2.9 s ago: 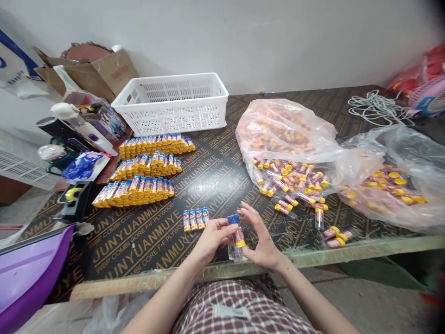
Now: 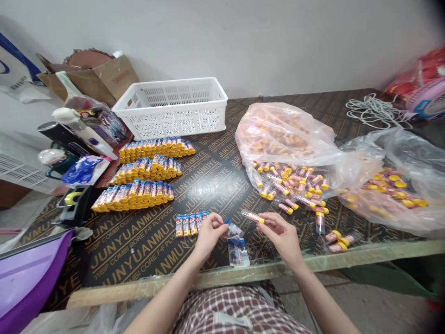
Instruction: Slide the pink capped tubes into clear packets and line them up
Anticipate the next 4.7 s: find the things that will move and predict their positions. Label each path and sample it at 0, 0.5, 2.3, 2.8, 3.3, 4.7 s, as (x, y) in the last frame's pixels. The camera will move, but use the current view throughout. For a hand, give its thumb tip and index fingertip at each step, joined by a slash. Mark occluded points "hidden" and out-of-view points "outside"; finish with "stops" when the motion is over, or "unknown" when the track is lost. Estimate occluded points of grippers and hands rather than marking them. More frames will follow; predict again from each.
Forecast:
pink tube with yellow cap: (254, 218) (244, 224) (217, 232) (171, 228) stops
pink tube with yellow cap: (286, 209) (286, 209) (286, 209) (285, 210) (270, 214) (240, 224)
clear packet with blue top: (232, 228) (220, 217) (217, 229) (171, 226) stops
clear packet with blue top: hidden hidden hidden hidden (236, 249) (221, 217)
left hand: (231, 225)/(223, 225) (216, 210)/(214, 214) (218, 222)/(217, 225) (177, 218)/(168, 217) (235, 244)/(234, 244) (216, 210)/(216, 216)
right hand: (260, 225)/(258, 218) (254, 234)/(248, 225) (241, 248)/(239, 213) (281, 210)/(282, 205) (268, 216)/(267, 211) (248, 235)/(243, 226)

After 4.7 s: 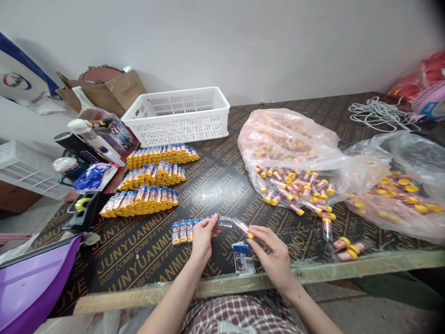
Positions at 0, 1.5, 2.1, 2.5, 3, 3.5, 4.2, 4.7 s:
pink tube with yellow cap: (244, 229) (240, 244) (167, 235) stops
pink tube with yellow cap: (275, 199) (275, 199) (275, 199) (266, 199) (261, 213) (257, 224) (243, 227) (231, 233)
clear packet with blue top: (225, 223) (238, 240) (168, 233) stops
clear packet with blue top: hidden hidden hidden hidden hidden (244, 251) (220, 220) (224, 222)
left hand: (220, 215)/(220, 222) (241, 237)/(241, 238) (173, 230)/(165, 238) (217, 233)/(217, 237) (239, 246)/(240, 250) (237, 242)/(234, 244) (215, 213)/(215, 218) (224, 219)/(220, 214)
right hand: (252, 241)/(247, 232) (248, 257)/(240, 220) (272, 202)/(272, 195) (272, 201)/(265, 196) (266, 216)/(263, 208) (265, 230)/(261, 224) (253, 240)/(247, 230) (245, 243)/(235, 234)

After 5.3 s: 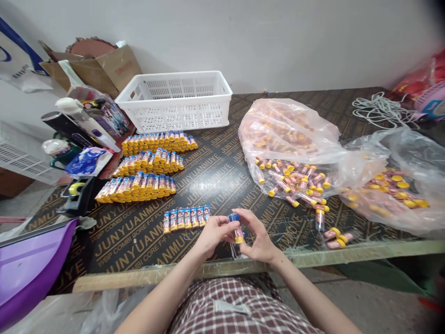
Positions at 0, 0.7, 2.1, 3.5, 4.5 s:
pink tube with yellow cap: (237, 231) (237, 231) (161, 223) stops
pink tube with yellow cap: (273, 191) (273, 191) (251, 219) (238, 231) (220, 215)
clear packet with blue top: (236, 227) (235, 227) (161, 221) stops
clear packet with blue top: hidden hidden (238, 239) (236, 227) (219, 212)
left hand: (241, 223)/(238, 230) (241, 222)/(240, 229) (232, 234)/(233, 236) (240, 224)/(238, 224) (224, 212)/(218, 211)
right hand: (244, 241)/(236, 212) (240, 242)/(237, 211) (254, 224)/(250, 218) (243, 242)/(237, 211) (247, 223)/(257, 194)

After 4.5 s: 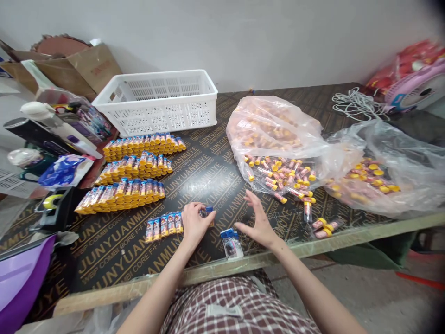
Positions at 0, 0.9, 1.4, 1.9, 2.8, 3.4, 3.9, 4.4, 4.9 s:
pink tube with yellow cap: (280, 198) (262, 202) (241, 214) (229, 221) (234, 232) (226, 223) (214, 211) stops
pink tube with yellow cap: hidden hidden hidden hidden (249, 175) (249, 175) (251, 175) (256, 184) (249, 208)
clear packet with blue top: hidden (230, 240) (219, 208) (218, 212) (233, 228) (225, 220) (213, 209) stops
left hand: (216, 212)/(210, 212) (225, 234)/(227, 237) (218, 205)/(216, 208) (214, 203)/(215, 209) (238, 226)/(237, 225) (231, 216)/(228, 220) (217, 210)/(212, 197) (227, 234)/(227, 238) (229, 227)/(224, 228)
right hand: (238, 222)/(246, 192) (265, 205)/(261, 198) (249, 225)/(244, 214) (242, 231)/(233, 221) (241, 243)/(236, 209) (234, 240)/(239, 202) (250, 181)/(251, 172) (254, 185)/(254, 180) (255, 215)/(252, 208)

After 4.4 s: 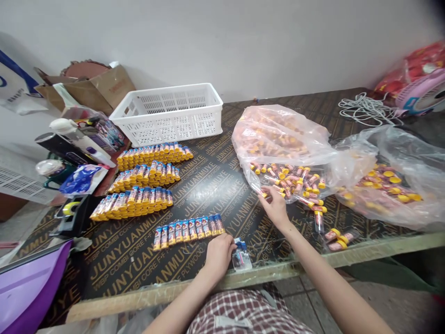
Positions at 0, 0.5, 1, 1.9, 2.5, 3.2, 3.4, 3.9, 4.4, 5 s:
pink tube with yellow cap: (263, 193) (255, 218) (248, 223) (238, 238) (242, 244) (241, 221) (230, 220) stops
pink tube with yellow cap: hidden hidden hidden hidden hidden hidden hidden hidden (279, 190) (242, 218)
clear packet with blue top: (238, 249) (238, 241) (226, 219) (236, 234) (240, 240) (240, 218) (229, 219) stops
clear packet with blue top: hidden hidden hidden hidden hidden hidden hidden (239, 251) (226, 226) (218, 214)
left hand: (234, 244)/(234, 248) (236, 236)/(231, 238) (222, 214)/(221, 218) (240, 227)/(240, 232) (246, 236)/(247, 237) (238, 234)/(237, 240) (234, 248)/(233, 251) (230, 245)/(233, 251) (230, 229)/(221, 226) (213, 209)/(214, 215)
right hand: (261, 194)/(260, 188) (262, 224)/(259, 218) (257, 237)/(253, 226) (248, 246)/(243, 217) (250, 256)/(241, 220) (246, 232)/(239, 203) (235, 227)/(222, 204) (251, 207)/(248, 187) (275, 191)/(274, 189) (252, 229)/(246, 215)

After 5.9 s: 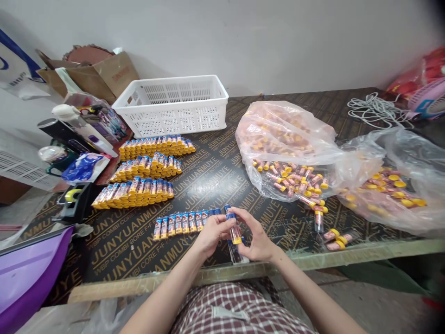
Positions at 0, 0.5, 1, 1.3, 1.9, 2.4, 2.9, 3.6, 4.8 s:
pink tube with yellow cap: (235, 231) (234, 230) (229, 214) (227, 216) (232, 214) (232, 214) (232, 214) hidden hidden
pink tube with yellow cap: hidden hidden hidden hidden (282, 186) (281, 198) (259, 207) (237, 225) (234, 231)
clear packet with blue top: (234, 227) (233, 227) (229, 211) (227, 214) (231, 212) (231, 212) (231, 212) hidden hidden
clear packet with blue top: hidden hidden hidden hidden (236, 241) (232, 237) (223, 217) (227, 216) (232, 228)
left hand: (238, 221)/(239, 225) (239, 223)/(240, 222) (234, 241)/(233, 239) (231, 243)/(231, 242) (228, 238)/(228, 245) (234, 241)/(231, 233) (222, 211)/(221, 214) (228, 214)/(223, 215) (236, 224)/(236, 224)
right hand: (242, 242)/(232, 210) (241, 243)/(235, 210) (234, 222)/(223, 198) (229, 224)/(216, 203) (287, 187)/(285, 182) (281, 196)/(278, 194) (256, 209)/(253, 203) (232, 231)/(231, 211) (240, 242)/(233, 211)

